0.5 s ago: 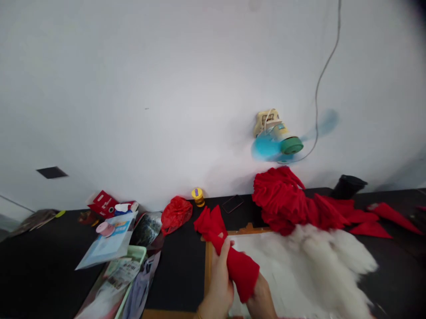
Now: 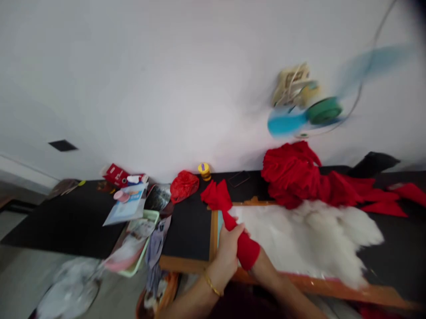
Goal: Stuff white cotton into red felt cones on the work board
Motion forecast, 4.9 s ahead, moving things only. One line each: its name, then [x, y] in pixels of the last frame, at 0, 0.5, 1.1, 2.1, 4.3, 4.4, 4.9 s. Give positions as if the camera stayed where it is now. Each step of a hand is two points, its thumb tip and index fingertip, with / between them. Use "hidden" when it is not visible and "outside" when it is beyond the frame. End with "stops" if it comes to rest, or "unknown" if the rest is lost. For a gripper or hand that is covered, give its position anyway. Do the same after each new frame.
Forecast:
large red felt cone: [242, 242] [243, 237] [243, 226] [240, 222] [235, 218] [234, 218] [236, 222]
left hand: [246, 223]/[238, 220] [232, 216]/[232, 213] [238, 213]/[238, 209] [237, 210]/[236, 205] unknown

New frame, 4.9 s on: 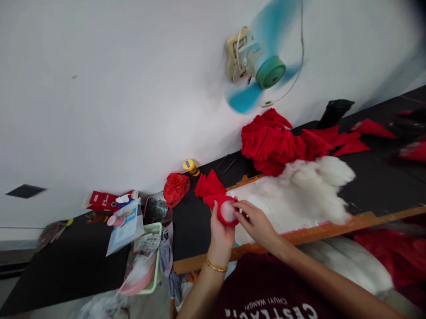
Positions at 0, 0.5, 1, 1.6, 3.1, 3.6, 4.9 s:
large red felt cone: [226, 209] [226, 209] [223, 211] [227, 218] [240, 217] [228, 213] [214, 210]
left hand: [218, 201]/[227, 200] [217, 202]/[226, 201] [225, 208]/[222, 198] [219, 207]/[227, 205] [247, 221]/[247, 220] [220, 205]/[228, 204] [216, 205]/[219, 205]
right hand: [238, 213]/[231, 208] [237, 223]/[228, 218] [235, 223]/[227, 223] [241, 214]/[238, 204] [234, 218]/[231, 221] [244, 212]/[240, 208] [263, 195]/[266, 194]

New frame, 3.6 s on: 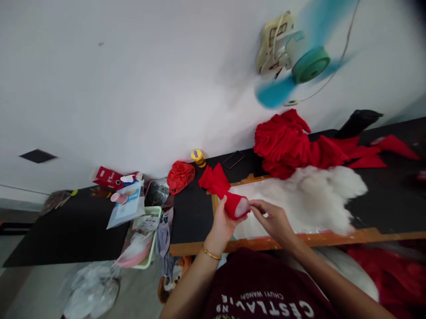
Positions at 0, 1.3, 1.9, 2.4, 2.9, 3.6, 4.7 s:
large red felt cone: [235, 205] [221, 200] [239, 203] [239, 205] [241, 202] [245, 212] [238, 204]
left hand: [228, 196]/[236, 196] [224, 195]/[226, 196] [246, 209]/[240, 202] [238, 211]/[239, 205] [230, 201]/[230, 196] [243, 203]/[244, 204] [231, 197]/[236, 199]
right hand: [252, 206]/[248, 202] [272, 193]/[275, 193] [251, 207]/[243, 199] [245, 208]/[239, 202] [253, 212]/[243, 193] [242, 200]/[243, 203] [244, 220]/[236, 218]

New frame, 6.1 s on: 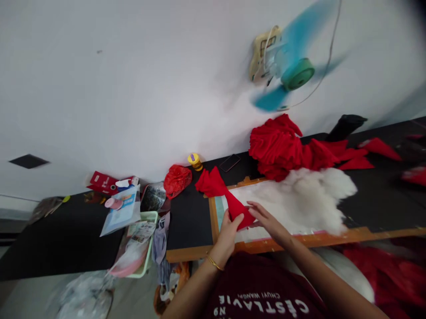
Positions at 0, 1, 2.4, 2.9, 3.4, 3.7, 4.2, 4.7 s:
large red felt cone: [238, 211] [390, 179] stops
small red felt cone: hidden hidden [232, 224] [237, 229] [230, 227] [247, 204] stops
tuft of white cotton: hidden hidden hidden hidden hidden hidden [258, 206] [233, 210]
left hand: [244, 214]/[238, 206] [249, 226]/[248, 228] [237, 234]/[239, 227] [230, 224]/[234, 226] [221, 225]/[223, 226] [253, 211]/[245, 200] [260, 207]/[256, 211] [237, 209]/[233, 217]
right hand: [250, 210]/[246, 205] [362, 190]/[358, 187] [230, 221]/[234, 226] [248, 203]/[246, 204] unknown

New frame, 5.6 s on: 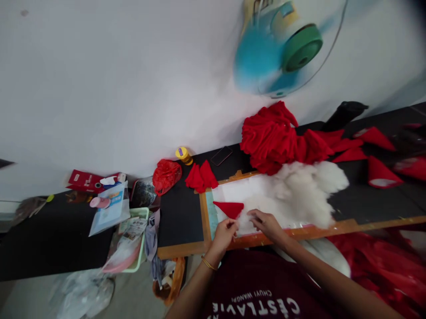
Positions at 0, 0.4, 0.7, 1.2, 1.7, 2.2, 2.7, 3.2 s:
small red felt cone: [231, 209] [231, 209] [231, 209] [231, 209] [231, 209] [235, 204] [232, 219] [210, 218]
tuft of white cotton: [243, 223] [243, 223] [240, 221] [242, 223] [250, 223] [263, 222] [240, 217] hidden
left hand: [240, 223]/[238, 226] [235, 222]/[235, 225] [234, 220]/[233, 224] [236, 220]/[235, 224] [241, 224]/[241, 223] [236, 217]/[238, 213] [229, 214]/[234, 213] [226, 216]/[231, 210]
right hand: [252, 221]/[245, 218] [253, 218]/[249, 218] [251, 222]/[245, 209] [251, 221]/[242, 211] [263, 223]/[255, 218] [268, 223]/[267, 223] [240, 219]/[236, 214] unknown

